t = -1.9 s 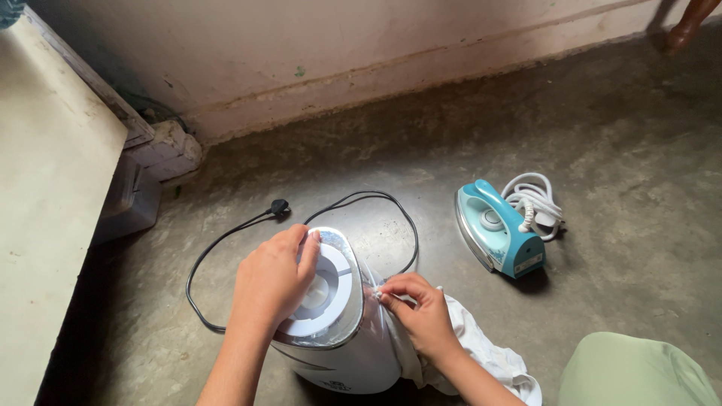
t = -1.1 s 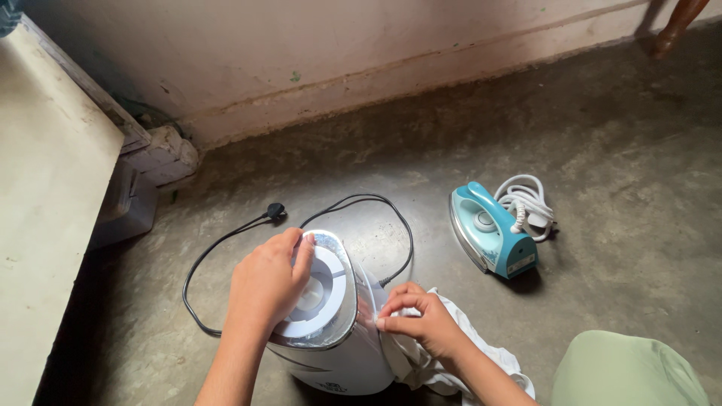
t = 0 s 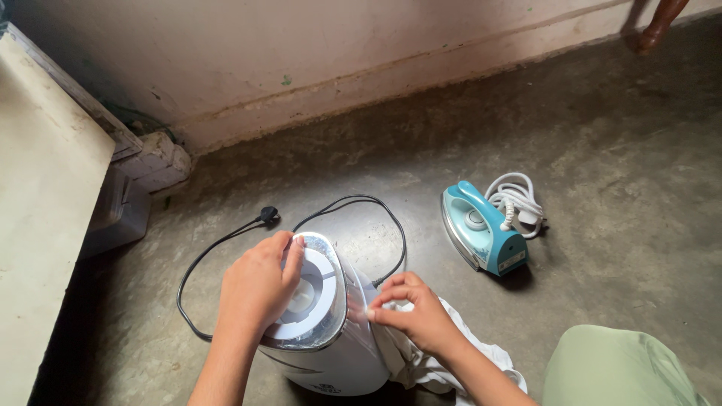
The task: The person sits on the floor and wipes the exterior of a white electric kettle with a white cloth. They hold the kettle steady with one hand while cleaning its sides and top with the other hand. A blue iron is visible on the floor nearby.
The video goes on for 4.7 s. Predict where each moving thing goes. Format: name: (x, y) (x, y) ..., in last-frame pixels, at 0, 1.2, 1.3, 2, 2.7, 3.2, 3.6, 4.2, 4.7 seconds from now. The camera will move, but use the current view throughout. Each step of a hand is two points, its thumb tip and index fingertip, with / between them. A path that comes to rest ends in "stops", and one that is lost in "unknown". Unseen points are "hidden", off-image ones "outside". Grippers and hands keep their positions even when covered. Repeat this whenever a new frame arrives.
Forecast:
white cloth: (440, 363) (425, 360) (425, 359) (425, 359) (424, 358) (424, 357) (424, 357) (447, 357) (456, 351)
right hand: (372, 316)/(374, 311) (364, 282)/(358, 275) (369, 294)/(364, 286) (364, 285)/(366, 284) (365, 282)/(374, 262) (369, 295)/(380, 272) (364, 276)/(379, 259) (369, 291)/(386, 268) (366, 287)/(382, 267)

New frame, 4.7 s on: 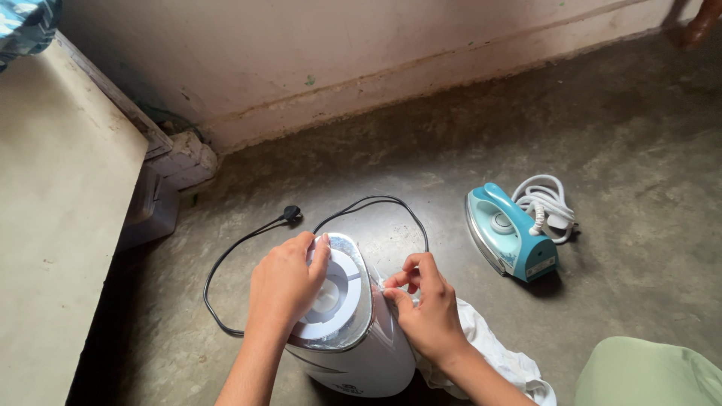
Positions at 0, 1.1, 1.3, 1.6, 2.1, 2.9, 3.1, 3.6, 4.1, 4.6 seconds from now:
white cloth: (483, 355) (483, 352) (484, 351) (482, 348) (485, 357) (487, 362) (483, 360) (488, 375) (490, 371) (482, 373)
right hand: (389, 287)/(406, 268) (389, 286)/(409, 273) (386, 285)/(406, 272) (385, 287)/(383, 281) (390, 308)/(386, 295) (376, 340)/(387, 288) (370, 348)/(385, 287) (394, 319)/(391, 289) (398, 325)/(397, 287) (420, 303)/(406, 290)

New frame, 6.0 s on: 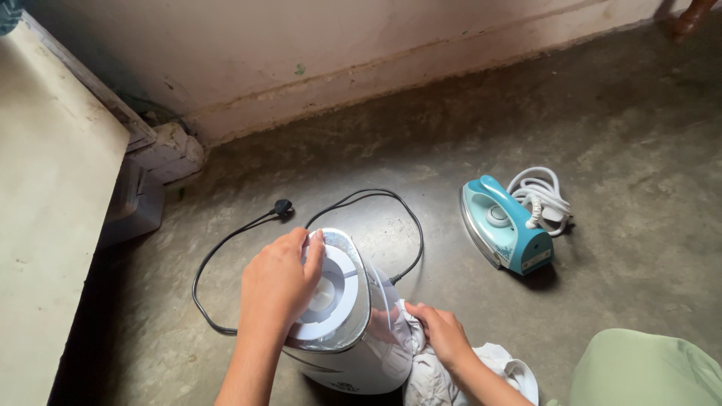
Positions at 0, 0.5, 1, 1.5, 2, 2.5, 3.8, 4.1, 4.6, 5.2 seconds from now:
white cloth: (440, 372) (440, 366) (441, 367) (441, 366) (441, 366) (444, 369) (472, 377) (473, 399) (469, 402) (467, 399)
right hand: (413, 303)/(401, 316) (411, 313)/(394, 300) (414, 312)/(397, 290) (420, 310)/(400, 289) (421, 316)/(401, 291) (422, 313)/(400, 287) (416, 305)/(403, 295) (409, 358)/(413, 332) (409, 356)/(415, 324) (404, 357)/(415, 324)

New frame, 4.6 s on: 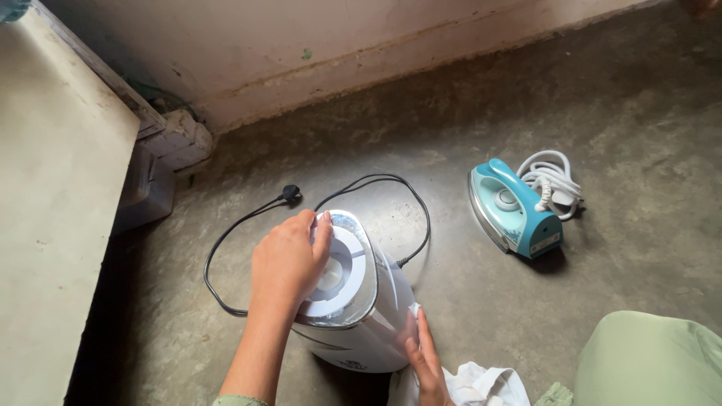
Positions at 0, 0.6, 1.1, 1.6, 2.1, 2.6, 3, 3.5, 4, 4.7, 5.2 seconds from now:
white cloth: (474, 386) (472, 382) (475, 378) (429, 369) (477, 380) (478, 384) (489, 382) (475, 383) (428, 376) stops
left hand: (326, 218)/(313, 233) (327, 219)/(313, 233) (327, 218)/(314, 232) (326, 217)/(312, 233) (328, 217)/(314, 233) (326, 217)/(313, 230) (325, 218)/(312, 232) (325, 218)/(312, 232) (323, 218)/(311, 233) (334, 221)/(309, 228) (341, 232)/(308, 238)
right hand: (415, 340)/(420, 310) (410, 341)/(420, 309) (414, 321)/(420, 301) (398, 257)/(376, 273) (428, 292)/(402, 283) (393, 327)/(402, 273) (410, 315)/(412, 284) (420, 312)/(420, 306) (420, 311)/(414, 311) (418, 307)/(409, 308) (415, 322)/(403, 315)

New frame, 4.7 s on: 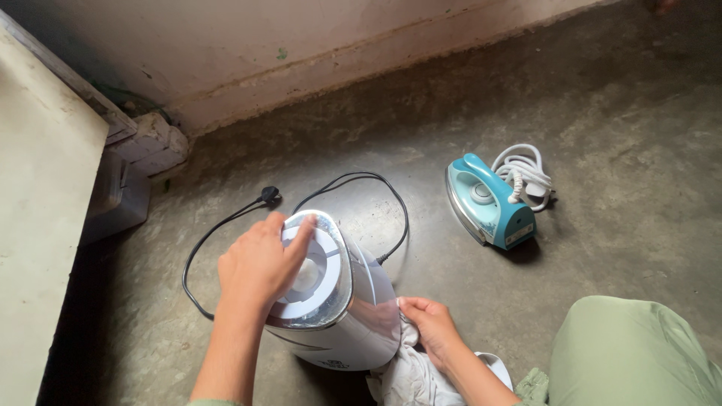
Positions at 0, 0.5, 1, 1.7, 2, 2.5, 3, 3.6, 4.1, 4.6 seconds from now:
left hand: (310, 219)/(287, 227) (318, 230)/(286, 237) (328, 230)/(296, 238) stops
right hand: (402, 302)/(393, 304) (399, 317)/(387, 310) (396, 317)/(390, 316) (392, 289)/(384, 279) (393, 301)/(387, 288) (390, 288)/(385, 278) (389, 281)/(387, 281) (390, 294)/(386, 292) (395, 306)/(390, 301) (394, 287)/(385, 279)

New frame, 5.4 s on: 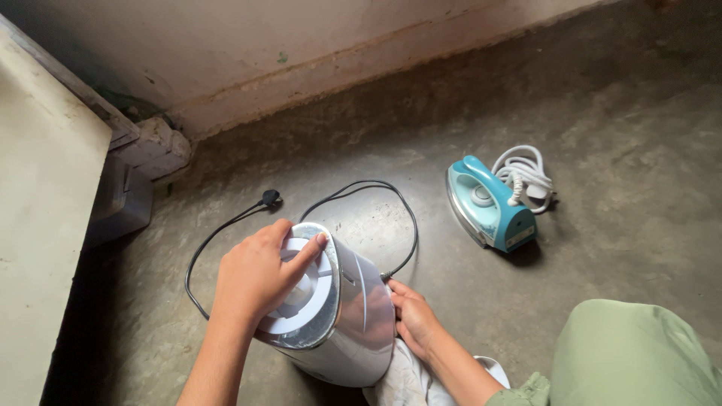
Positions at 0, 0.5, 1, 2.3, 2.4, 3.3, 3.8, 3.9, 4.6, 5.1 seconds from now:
white cloth: (408, 379) (464, 373) (410, 361) (448, 363) (444, 360) (411, 355) stops
right hand: (389, 297)/(376, 281) (364, 285)/(351, 259) (366, 272)/(380, 239) (378, 287)/(379, 270) (369, 303)/(372, 282) (366, 277)/(360, 271) (372, 278)/(363, 273) (370, 279)/(366, 270) (368, 268)/(367, 268) (371, 281)/(366, 269)

